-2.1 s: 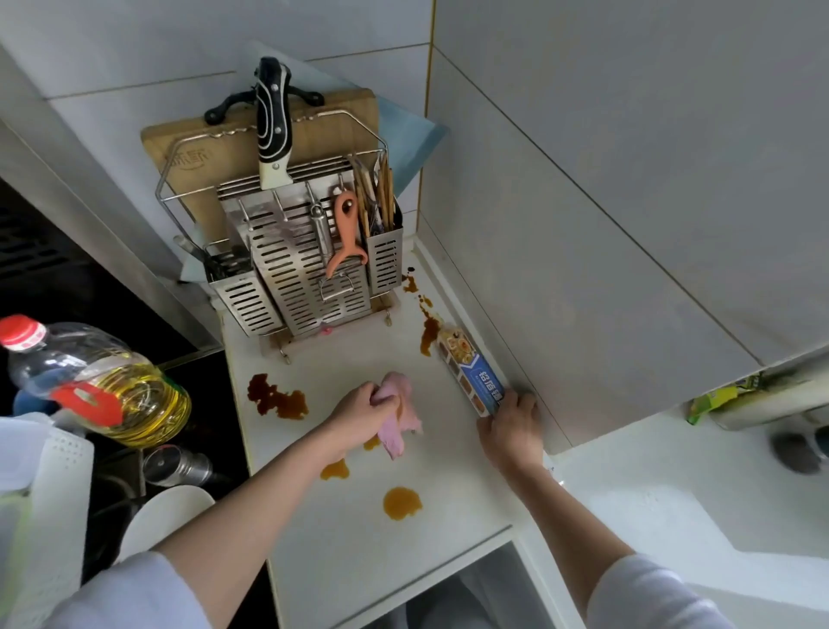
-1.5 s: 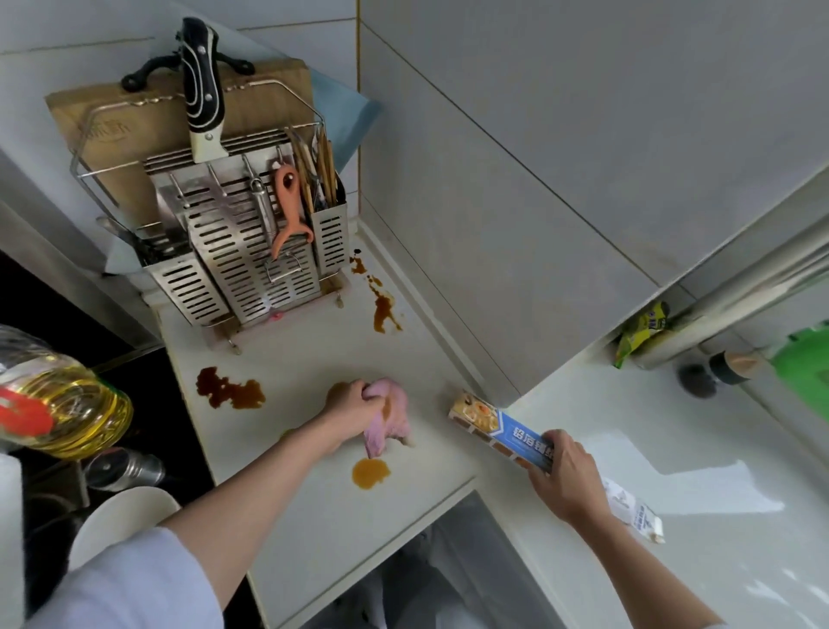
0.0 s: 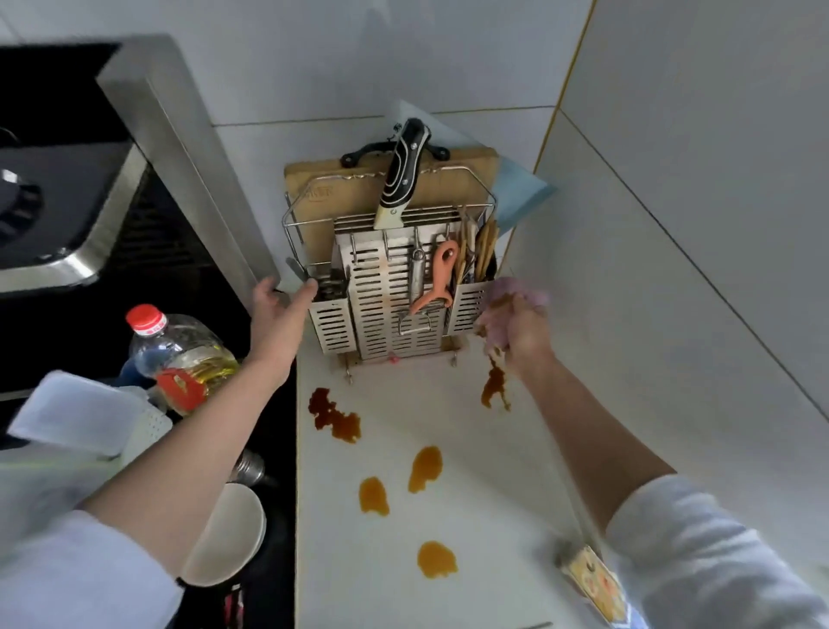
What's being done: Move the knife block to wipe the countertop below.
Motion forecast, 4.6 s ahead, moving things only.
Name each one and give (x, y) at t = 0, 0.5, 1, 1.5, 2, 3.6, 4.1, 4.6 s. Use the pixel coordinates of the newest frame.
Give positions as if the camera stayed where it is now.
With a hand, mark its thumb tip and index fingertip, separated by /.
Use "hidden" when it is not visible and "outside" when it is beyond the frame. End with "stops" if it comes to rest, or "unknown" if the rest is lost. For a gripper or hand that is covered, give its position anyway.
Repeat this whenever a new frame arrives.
metal knife rack with cutting boards and utensils: (392, 266) (395, 262) (391, 266) (374, 275) stops
pink cleaning cloth: (508, 309) hidden hidden hidden (494, 319) (476, 329) stops
left hand: (317, 282)/(282, 278) (347, 284)/(317, 266) (333, 297)/(313, 279) (311, 322)/(294, 309) (362, 392)/(361, 410) (415, 427)/(447, 384) stops
right hand: (518, 298)/(490, 303) (487, 252)/(469, 262) (485, 239)/(461, 254) (473, 237)/(444, 251) (516, 301)/(492, 315) (470, 343)/(468, 342) (470, 341)/(458, 343) (478, 348)/(461, 348)

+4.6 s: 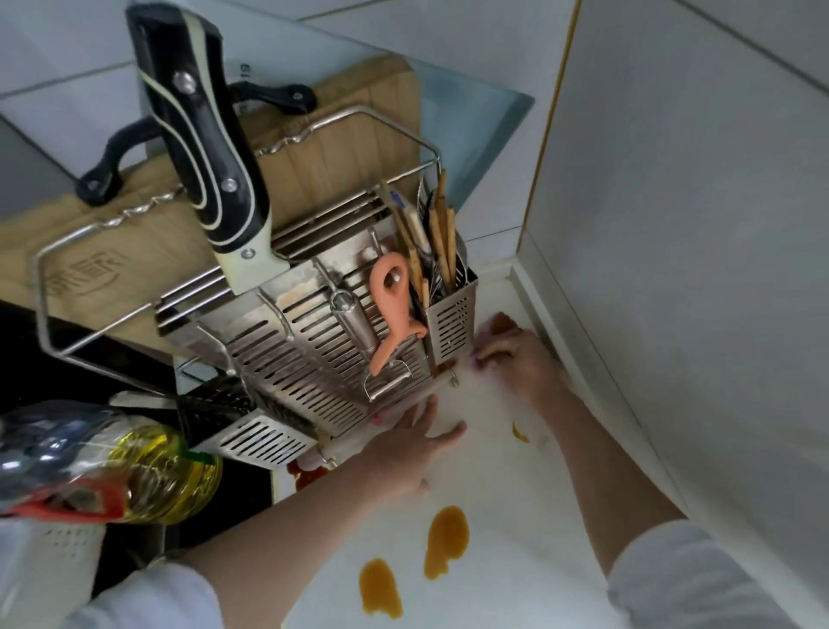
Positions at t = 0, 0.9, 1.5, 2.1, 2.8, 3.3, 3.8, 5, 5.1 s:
pink cleaning cloth: (494, 337) (491, 372) (527, 349) (506, 457) (506, 392) (521, 448) (419, 500) (523, 434) (446, 499)
left hand: (424, 479)/(466, 418) (422, 481)/(463, 418) (425, 478)/(464, 417) (422, 479)/(461, 417) (361, 526)/(377, 486) (319, 619)/(342, 531) (308, 626)/(341, 527) (309, 627)/(334, 525) (310, 626)/(335, 523)
right hand: (501, 356)/(478, 363) (504, 391)/(478, 391) (532, 367)/(527, 352) (513, 488)/(497, 484) (486, 413)/(476, 388) (510, 481)/(496, 454) (419, 539)/(393, 513) (507, 460)/(494, 434) (452, 537)/(432, 517)

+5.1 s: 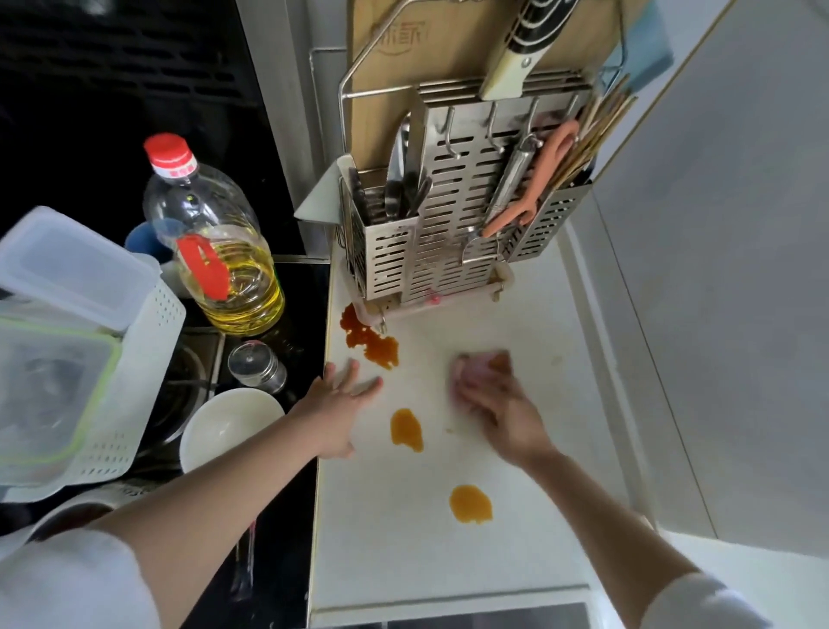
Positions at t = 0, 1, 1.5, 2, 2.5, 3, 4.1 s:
pink cleaning cloth: (478, 376) (525, 360) (492, 328) (420, 348) (400, 355) (542, 374) (594, 443)
left hand: (347, 441)/(383, 371) (347, 442)/(383, 372) (348, 442)/(378, 371) (355, 444)/(346, 359) stops
right hand: (478, 404)/(461, 388) (509, 378)/(505, 365) (480, 347)/(471, 326) (417, 375)/(401, 362) (390, 381)/(373, 360) (518, 389)/(515, 371) (585, 450)/(595, 444)

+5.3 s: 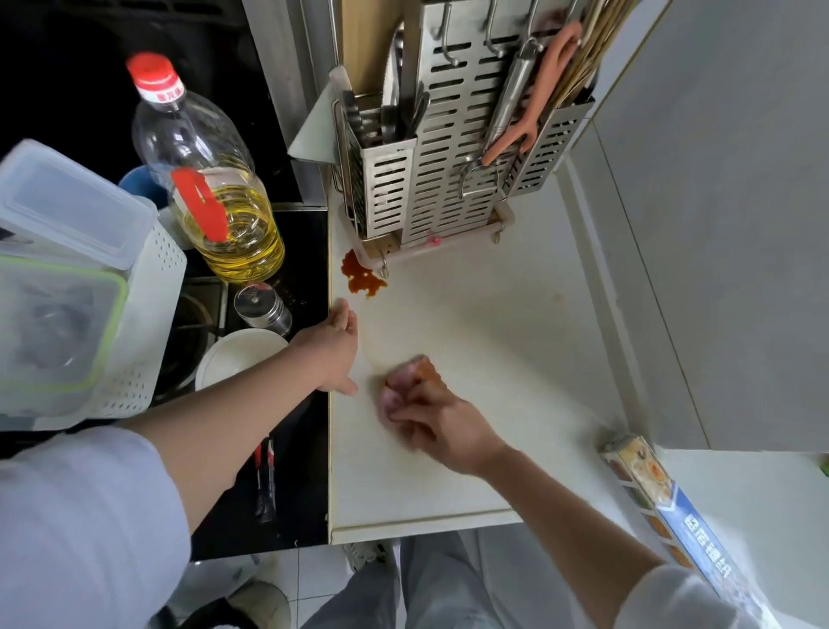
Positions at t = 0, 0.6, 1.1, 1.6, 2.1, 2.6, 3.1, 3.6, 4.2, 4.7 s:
pink cleaning cloth: (409, 388) (523, 278) (439, 292) (360, 291) (369, 308) (436, 362) (502, 414) (515, 451) (381, 450) (471, 393)
left hand: (359, 387)/(350, 304) (357, 383)/(353, 303) (330, 363)/(340, 298) (319, 363)/(323, 312) (307, 341)/(326, 308) (331, 368)/(325, 305) (351, 368)/(326, 304) (364, 383)/(328, 305) stops
right hand: (406, 423)/(392, 414) (507, 296)/(502, 282) (428, 308)/(417, 302) (347, 315)/(334, 304) (352, 334)/(341, 317) (414, 384)/(405, 364) (476, 443)/(469, 424) (489, 486)/(490, 461) (366, 495)/(358, 472) (481, 391)/(497, 376)

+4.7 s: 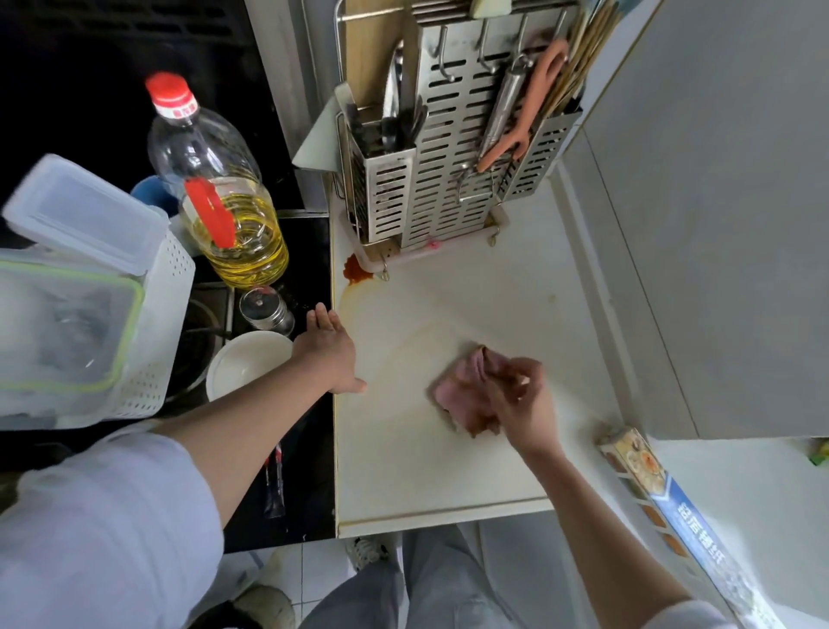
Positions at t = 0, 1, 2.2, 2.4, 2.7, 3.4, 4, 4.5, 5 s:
metal knife rack with cutting boards and utensils: (451, 123) (451, 123) (451, 123) (451, 123) (451, 123) (454, 112) (477, 109) (545, 110) (526, 125)
pink cleaning cloth: (471, 390) (443, 384) (419, 402) (550, 360) (460, 400) stops
left hand: (366, 384)/(331, 307) (368, 383)/(331, 306) (312, 343)/(327, 305) (312, 346)/(329, 305) (369, 324)/(342, 283) (419, 186)/(355, 104) (452, 191)/(367, 99) (502, 220)/(435, 108) (441, 321)/(420, 316)
right hand: (481, 388)/(496, 374) (432, 393)/(441, 373) (428, 439)/(408, 422) (530, 374)/(528, 348) (486, 343)/(489, 318) (512, 172)/(526, 127) (543, 164)/(536, 118) (598, 146)/(575, 127) (525, 286)/(522, 275)

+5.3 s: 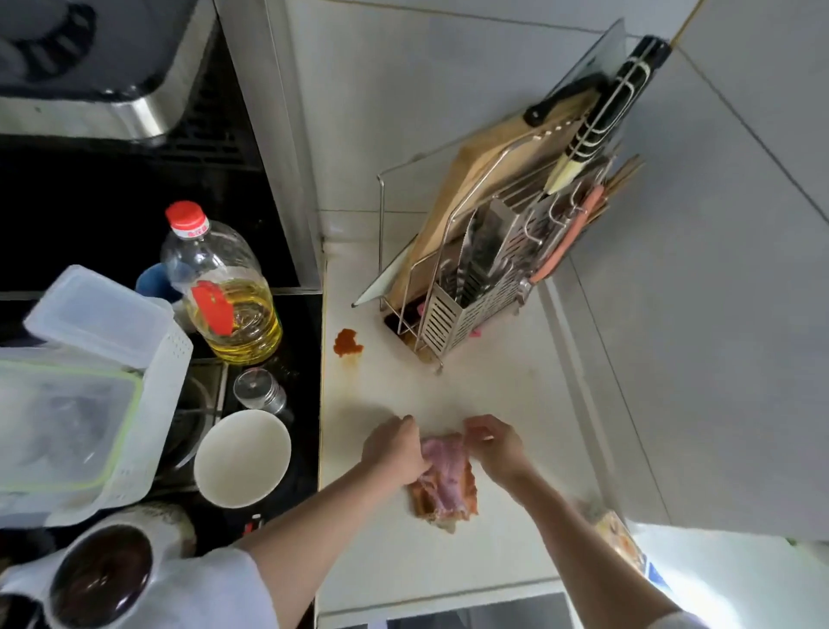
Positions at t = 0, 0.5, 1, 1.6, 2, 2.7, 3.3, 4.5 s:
pink cleaning cloth: (443, 480) (380, 398) (349, 328) (377, 346) (377, 362) (347, 288) (360, 300) (369, 273)
left hand: (430, 455)/(409, 435) (358, 405)/(361, 401) (357, 362)/(367, 323) (380, 370)/(387, 341) (378, 397)/(403, 368) (355, 320)/(362, 285) (359, 325)/(374, 293) (370, 300)/(398, 279)
right hand: (469, 442)/(463, 432) (372, 410)/(366, 396) (463, 399)/(486, 383) (434, 386)/(480, 358) (432, 385)/(477, 358) (410, 401)/(484, 352) (395, 415)/(469, 362) (398, 421)/(465, 383)

